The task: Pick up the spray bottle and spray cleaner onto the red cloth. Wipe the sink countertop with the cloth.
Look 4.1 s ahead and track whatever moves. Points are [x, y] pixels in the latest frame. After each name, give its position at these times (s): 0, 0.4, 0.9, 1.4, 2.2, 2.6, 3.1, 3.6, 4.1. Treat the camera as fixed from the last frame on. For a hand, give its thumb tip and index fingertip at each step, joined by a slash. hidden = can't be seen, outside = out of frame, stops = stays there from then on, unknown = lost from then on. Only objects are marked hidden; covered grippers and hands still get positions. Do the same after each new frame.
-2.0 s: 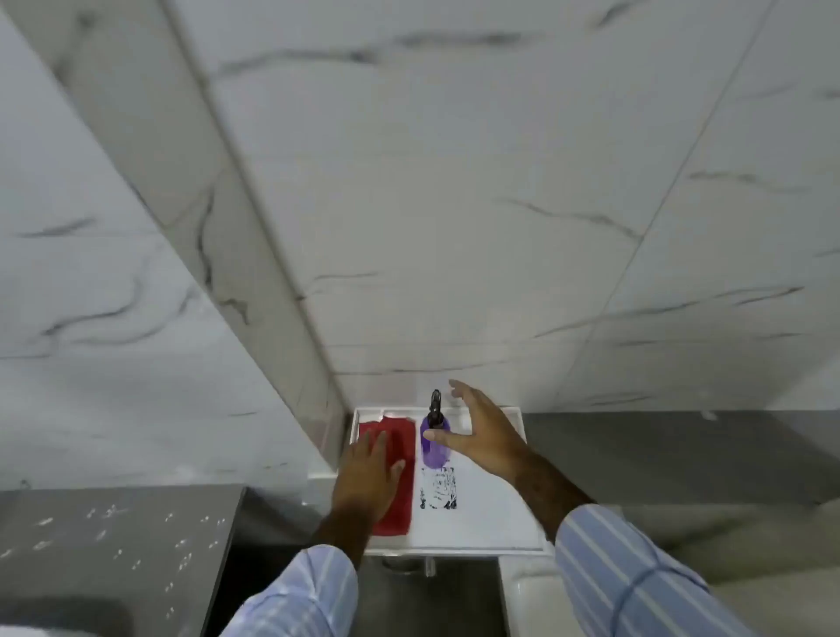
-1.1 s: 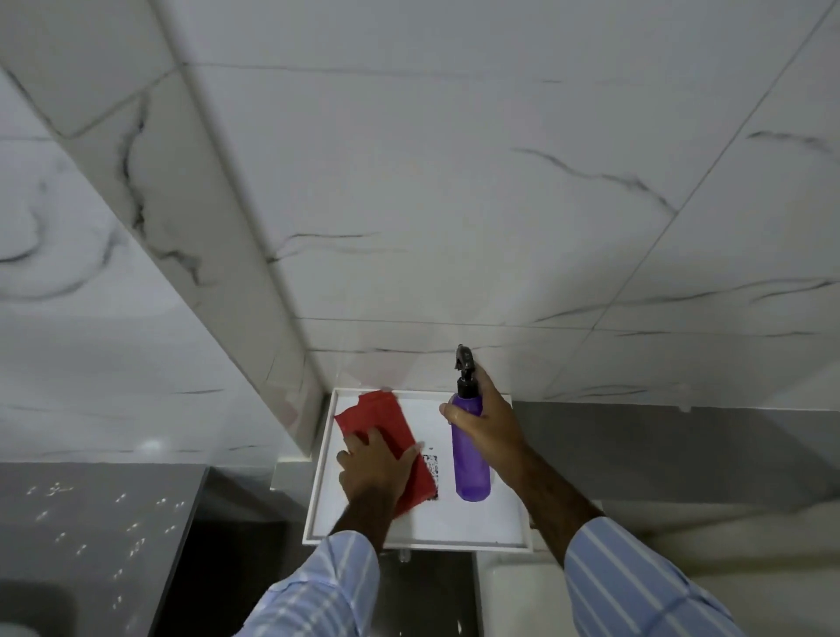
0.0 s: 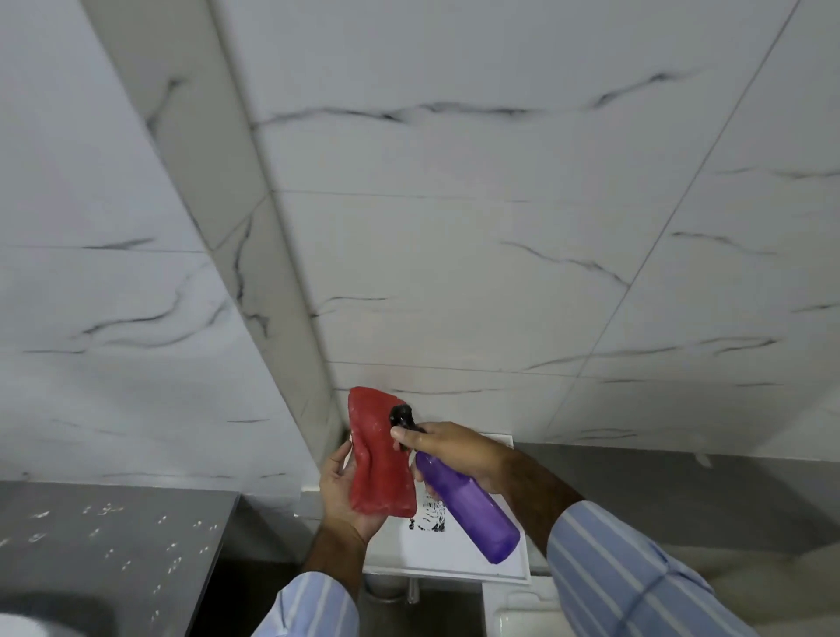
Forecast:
red cloth: [379, 453] [380, 455] [373, 456] [360, 475] [350, 498] [293, 543] [121, 558] outside [40, 514]
purple spray bottle: [459, 493] [464, 501] [458, 507] [430, 474] [441, 464] [441, 464] [441, 464] hidden hidden
left hand: [362, 438]/[391, 433] [360, 441]/[391, 437] [353, 445]/[387, 437] [341, 463]/[371, 452] [337, 491]/[366, 477] [276, 541]/[321, 516] [85, 590]/[136, 569] outside outside
right hand: [393, 433]/[402, 457] [391, 439]/[408, 468] [384, 448]/[399, 471] [405, 438]/[401, 436] [446, 449]/[477, 409] [313, 469]/[330, 452] [135, 506]/[145, 495] [24, 519]/[21, 502] [87, 534]/[84, 516]

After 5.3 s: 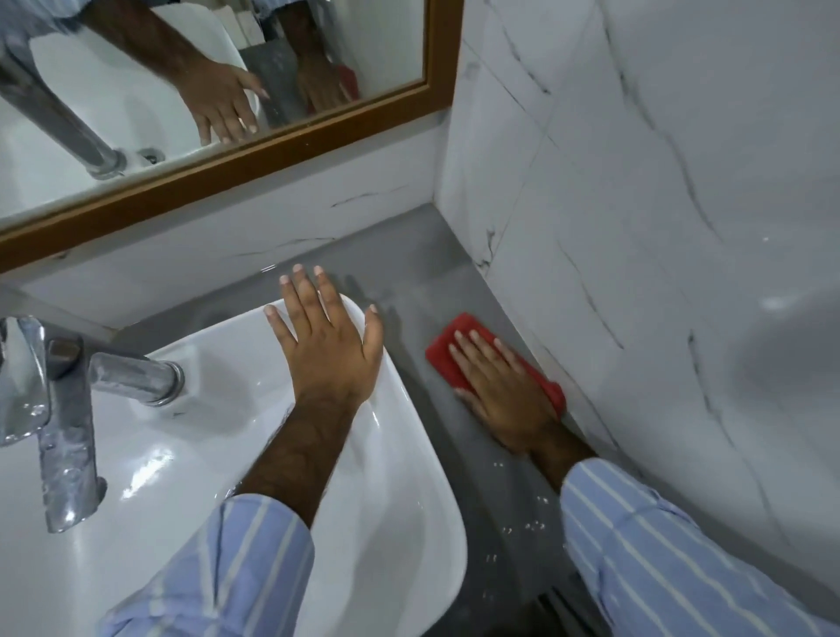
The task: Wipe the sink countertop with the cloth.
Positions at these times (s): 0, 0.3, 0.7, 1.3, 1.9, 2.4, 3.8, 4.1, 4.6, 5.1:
red cloth: [492, 370] [520, 396] [562, 449] [525, 497] [539, 546] [575, 540] outside outside outside outside
left hand: [366, 307]/[312, 273] [367, 307]/[314, 274] [366, 311]/[310, 276] [374, 319]/[316, 282] outside/[225, 590] outside outside outside outside unknown
right hand: [462, 385]/[462, 343] [481, 392]/[497, 355] [523, 450]/[533, 404] [481, 492]/[501, 445] [500, 545]/[529, 498] [543, 531]/[573, 488] outside outside outside outside

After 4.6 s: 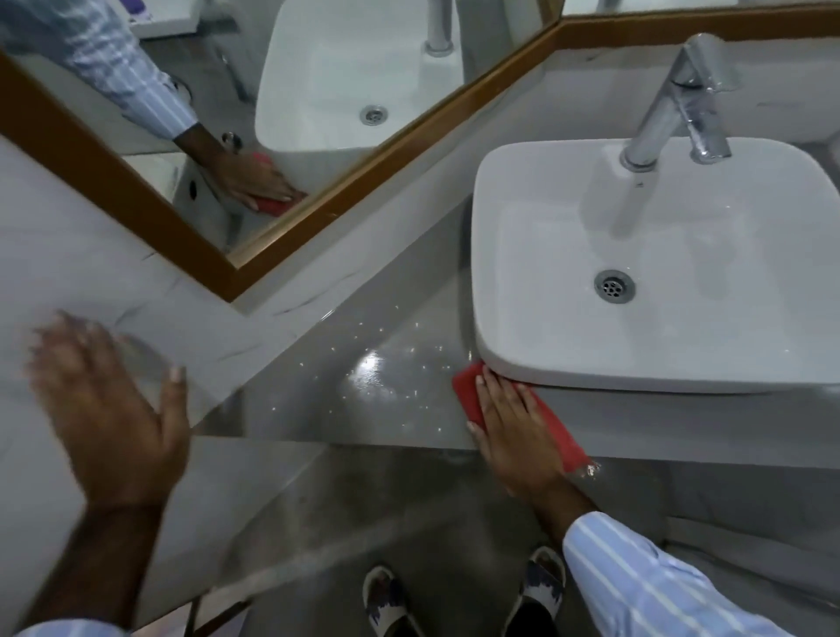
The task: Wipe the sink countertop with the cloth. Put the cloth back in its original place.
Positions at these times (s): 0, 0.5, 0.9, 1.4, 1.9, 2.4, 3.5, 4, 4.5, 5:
red cloth: [520, 418] [457, 354] [379, 376] [325, 400] [295, 404] [504, 418] [472, 418] [518, 439] outside outside
left hand: [166, 372]/[82, 334] [143, 340]/[29, 297] [160, 331]/[66, 287] [148, 337]/[67, 293] [154, 339]/[72, 293] [157, 342]/[75, 293] [423, 396]/[408, 404] [464, 443]/[463, 434] outside outside
right hand: [474, 422]/[487, 379] [420, 341]/[444, 312] [349, 408]/[339, 369] [303, 436]/[288, 401] [268, 439]/[252, 403] [461, 415]/[476, 378] [512, 449]/[517, 473] [570, 455]/[574, 445] outside outside

